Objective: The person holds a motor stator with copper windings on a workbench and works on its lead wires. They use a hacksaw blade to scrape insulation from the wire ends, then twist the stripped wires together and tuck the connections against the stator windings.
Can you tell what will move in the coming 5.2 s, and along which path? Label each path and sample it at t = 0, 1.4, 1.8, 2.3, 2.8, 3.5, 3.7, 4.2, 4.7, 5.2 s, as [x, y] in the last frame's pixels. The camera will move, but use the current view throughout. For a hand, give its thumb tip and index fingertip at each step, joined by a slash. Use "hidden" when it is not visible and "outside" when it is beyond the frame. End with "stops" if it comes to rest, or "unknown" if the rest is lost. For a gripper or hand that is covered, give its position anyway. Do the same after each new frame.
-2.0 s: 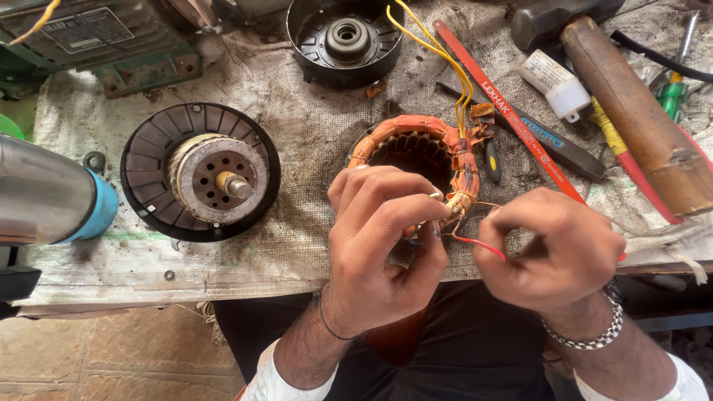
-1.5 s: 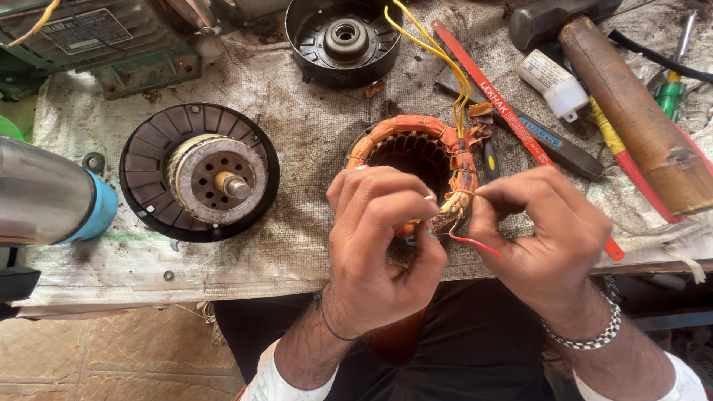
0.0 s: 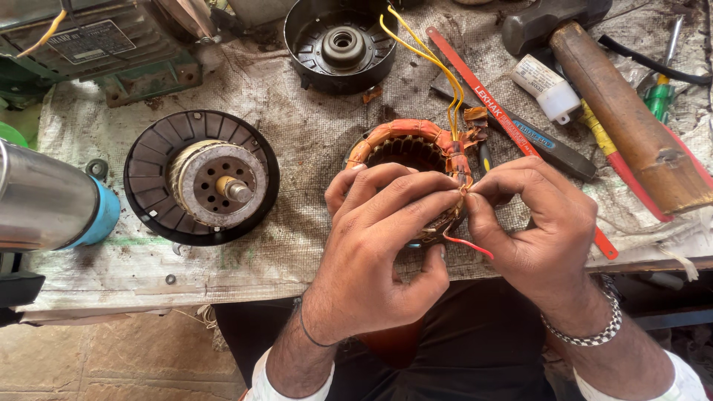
left hand: [433, 253]/[456, 195] [437, 242]/[447, 170] [440, 245]/[446, 192] [444, 238]/[448, 187] [441, 227]/[433, 175] [439, 227]/[427, 193] [440, 228]/[430, 196] [451, 227]/[436, 194] [406, 216]/[400, 190] [396, 229]/[398, 179]
right hand: [468, 190]/[481, 187] [476, 177]/[489, 170] [464, 182]/[471, 168] [473, 178]/[468, 158] [498, 191]/[434, 162] [471, 178]/[463, 157] [494, 179]/[457, 170] [511, 143]/[490, 120] [517, 236]/[506, 220] [460, 222]/[473, 208]

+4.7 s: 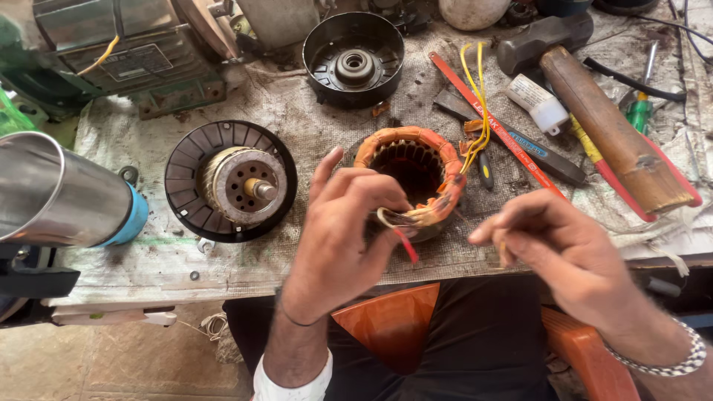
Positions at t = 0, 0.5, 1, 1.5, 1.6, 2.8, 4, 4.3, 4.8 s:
thin tan binding string: hidden hidden hidden hidden hidden hidden hidden [475, 173] [456, 187]
left hand: [411, 221]/[405, 194] [401, 233]/[403, 184] [396, 229]/[400, 181] [400, 229]/[404, 180] [398, 230]/[404, 179] [401, 233]/[408, 177] [417, 223]/[425, 182] [412, 218]/[422, 187] [392, 224]/[407, 171]
right hand: [515, 240]/[505, 225] [461, 227]/[473, 213] [456, 234]/[462, 228] [458, 211]/[469, 202] [460, 211]/[468, 198] [468, 195]/[468, 188] [480, 165]/[475, 139] [496, 169]/[499, 150] [467, 193]/[475, 176]

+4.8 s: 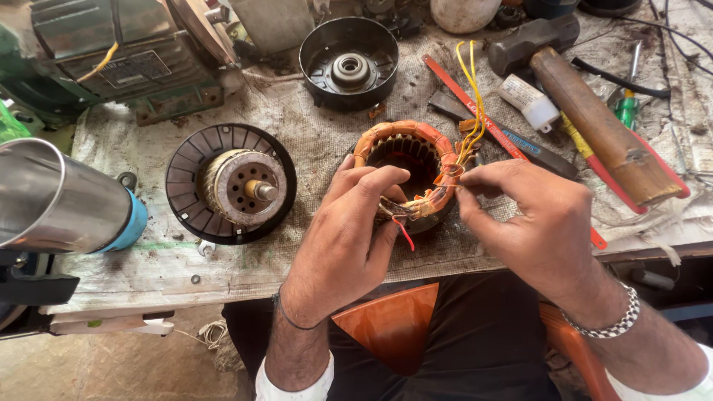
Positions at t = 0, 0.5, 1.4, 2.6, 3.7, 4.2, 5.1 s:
thin tan binding string: [452, 185] [460, 166] [464, 170] [455, 209] [441, 235] [468, 215] [525, 205]
left hand: [391, 223]/[404, 170] [398, 221]/[412, 170] [402, 223]/[415, 170] [398, 227]/[410, 171] [395, 228]/[410, 172] [396, 229]/[411, 174] [407, 231]/[407, 189]
right hand: [463, 191]/[470, 174] [465, 171]/[474, 161] [466, 173]/[486, 164] [472, 237]/[468, 233] [460, 217]/[469, 188] [470, 167]/[481, 157] [585, 184]/[544, 217]

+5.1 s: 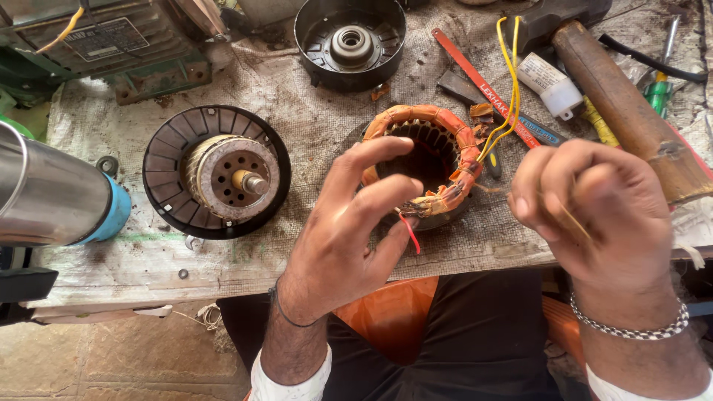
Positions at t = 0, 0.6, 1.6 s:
left hand: [411, 224]/[414, 182] [411, 222]/[413, 207] [418, 211]/[404, 188]
right hand: [611, 180]/[560, 213] [450, 234]/[465, 208] [425, 214]/[453, 202]

